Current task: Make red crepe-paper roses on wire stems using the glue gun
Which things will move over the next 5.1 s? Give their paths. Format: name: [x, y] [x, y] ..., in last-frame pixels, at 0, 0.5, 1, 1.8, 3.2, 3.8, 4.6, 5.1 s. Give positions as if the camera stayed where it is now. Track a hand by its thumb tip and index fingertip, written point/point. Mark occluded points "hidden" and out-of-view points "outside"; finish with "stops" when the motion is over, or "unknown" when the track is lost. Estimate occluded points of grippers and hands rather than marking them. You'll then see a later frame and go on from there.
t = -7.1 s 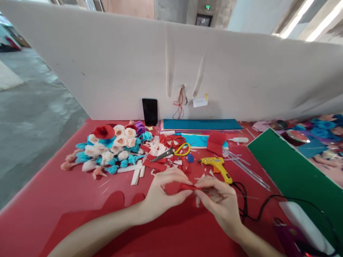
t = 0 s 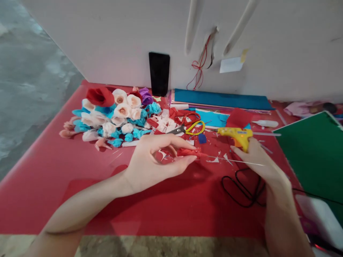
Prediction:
red crepe-paper rosebud on wire stem: [191, 153] [197, 166] [208, 196] [208, 200] [205, 201] [205, 200] [205, 200] [205, 192]
yellow glue gun: [237, 136] [234, 148] stops
left hand: [193, 157]/[197, 152] [197, 170]/[201, 167] [212, 201]/[217, 199] [212, 206]/[217, 205] [207, 209]/[212, 207] [207, 207]/[211, 206] [207, 206]/[213, 205] [208, 197]/[212, 194]
right hand: [234, 143]/[239, 140] [255, 146]/[248, 147] [224, 186]/[220, 191] [214, 205]/[216, 210] [211, 212]/[217, 216] [210, 207]/[219, 213] [209, 209]/[212, 212] [210, 199]/[211, 201]

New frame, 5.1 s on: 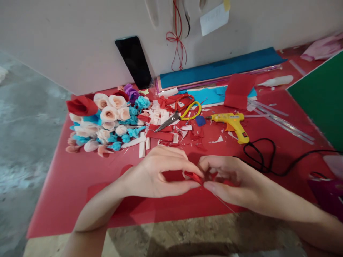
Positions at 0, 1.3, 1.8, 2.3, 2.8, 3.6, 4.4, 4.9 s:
red crepe-paper rosebud on wire stem: [195, 178] [197, 178] [197, 174] [197, 173] [192, 164] [193, 169] [192, 165] [192, 165]
left hand: [198, 182]/[202, 179] [194, 179]/[204, 176] [197, 183]/[207, 167] [198, 182]/[208, 161] [196, 172]/[199, 163] [197, 175]/[201, 170] [196, 170]/[198, 166] [195, 170]/[198, 165]
right hand: [202, 184]/[204, 186] [200, 180]/[203, 188] [200, 177]/[202, 191] [200, 175]/[202, 193] [209, 164]/[209, 168] [213, 171]/[207, 172] [231, 161]/[229, 166] [216, 165]/[210, 167]

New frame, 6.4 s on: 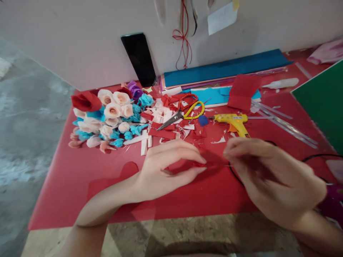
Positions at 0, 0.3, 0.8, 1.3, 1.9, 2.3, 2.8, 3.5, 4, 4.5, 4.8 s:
red crepe-paper rosebud on wire stem: [199, 164] [201, 166] [202, 166] [202, 166] [202, 166] [200, 162] [198, 161] [193, 146] [192, 141] [204, 132] [207, 133]
left hand: [202, 168]/[207, 165] [201, 171]/[208, 166] [202, 172]/[210, 167] [203, 172]/[211, 168] [203, 173]/[210, 169] [201, 169]/[209, 165] [200, 168]/[209, 163] [195, 154]/[199, 144] [194, 148]/[195, 138] [203, 154]/[197, 127] [200, 152]/[205, 147]
right hand: [232, 152]/[228, 153] [233, 128]/[233, 121] [232, 130]/[229, 125] [224, 140]/[227, 134] [225, 139]/[234, 142] [224, 130]/[225, 138] [217, 126]/[231, 145] [214, 137]/[209, 119] [219, 134]/[210, 138] [211, 144]/[200, 156] [213, 146]/[217, 165]

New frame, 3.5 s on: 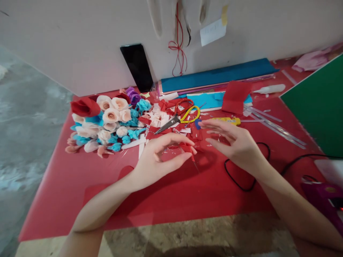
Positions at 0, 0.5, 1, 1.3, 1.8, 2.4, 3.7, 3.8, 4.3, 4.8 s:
red crepe-paper rosebud on wire stem: [188, 148] [186, 144] [197, 135] [199, 136] [225, 115] [239, 105] [221, 125] [216, 131] [197, 147] [189, 152]
left hand: [189, 156]/[193, 146] [189, 150]/[189, 141] [197, 156]/[191, 130] [195, 154]/[200, 150] [184, 137]/[183, 141] [181, 135]/[174, 144] [181, 132]/[187, 131] [188, 155]/[198, 135] [198, 158]/[202, 143] [197, 159]/[201, 164]
right hand: [208, 140]/[202, 123] [211, 136]/[203, 141] [204, 146]/[194, 158] [205, 148]/[209, 166] [229, 126]/[232, 150] [239, 120]/[235, 138] [226, 140]/[219, 159] [221, 145]/[216, 162] [207, 158]/[201, 168] [200, 162]/[196, 169]

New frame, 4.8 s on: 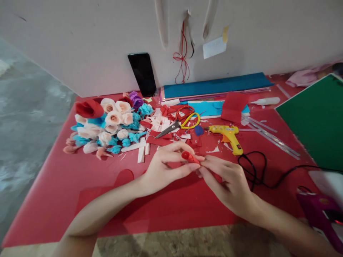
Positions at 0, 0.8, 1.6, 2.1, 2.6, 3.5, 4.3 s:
red crepe-paper rosebud on wire stem: [190, 158] [213, 131] [229, 120] [226, 124] [221, 129] [224, 129] [242, 139]
red crepe-paper petal: hidden hidden hidden hidden [158, 170] [160, 174] [178, 132]
left hand: [198, 165]/[202, 170] [186, 143]/[195, 150] [179, 134]/[181, 142] [177, 138]/[182, 113] [155, 178]/[163, 171] [153, 175]/[156, 175] [174, 133]/[171, 134]
right hand: [200, 169]/[196, 176] [215, 143]/[210, 152] [228, 132]/[225, 144] [227, 137]/[224, 148] [223, 142]/[223, 154] [224, 141]/[222, 152] [203, 155]/[214, 167]

